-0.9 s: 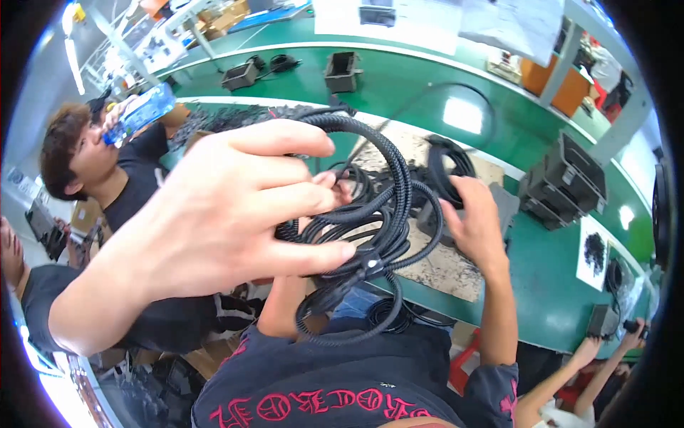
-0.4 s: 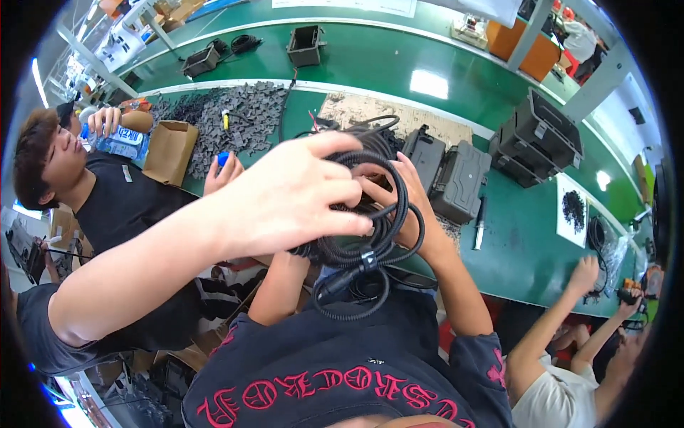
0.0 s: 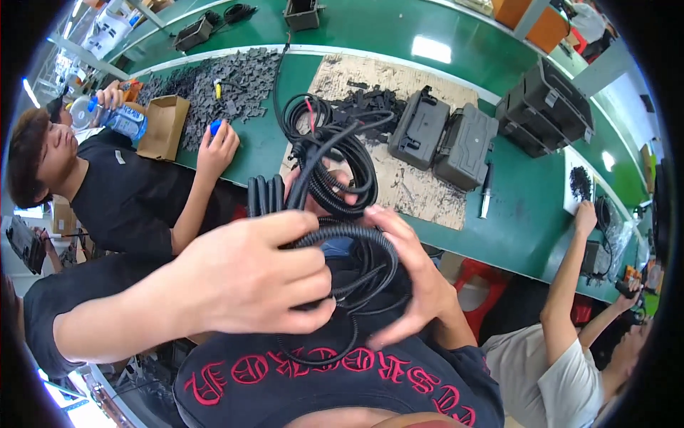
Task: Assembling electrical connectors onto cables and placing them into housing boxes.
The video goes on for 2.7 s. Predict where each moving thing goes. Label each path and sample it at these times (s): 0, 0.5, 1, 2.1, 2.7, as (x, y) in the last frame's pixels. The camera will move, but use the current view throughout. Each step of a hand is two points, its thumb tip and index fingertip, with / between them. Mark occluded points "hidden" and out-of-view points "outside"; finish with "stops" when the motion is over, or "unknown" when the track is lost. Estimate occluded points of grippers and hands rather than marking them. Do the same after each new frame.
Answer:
black corrugated cable coil: (342, 273) (369, 244) (390, 290) (322, 111) (302, 104)
coiled black cable with connector: (336, 171) (285, 187) (314, 237) (335, 134) (311, 116)
thick black cable bundle: (269, 199) (280, 270) (316, 301) (384, 140) (366, 116)
left hand: (305, 297)/(309, 285) (230, 179)/(281, 163) (313, 291)/(322, 257) (396, 195)/(379, 128) (359, 149)/(377, 118)
right hand: (378, 335)/(389, 233) (385, 291)/(401, 247) (392, 282)/(390, 273) (394, 126)/(398, 85) (346, 153)/(370, 102)

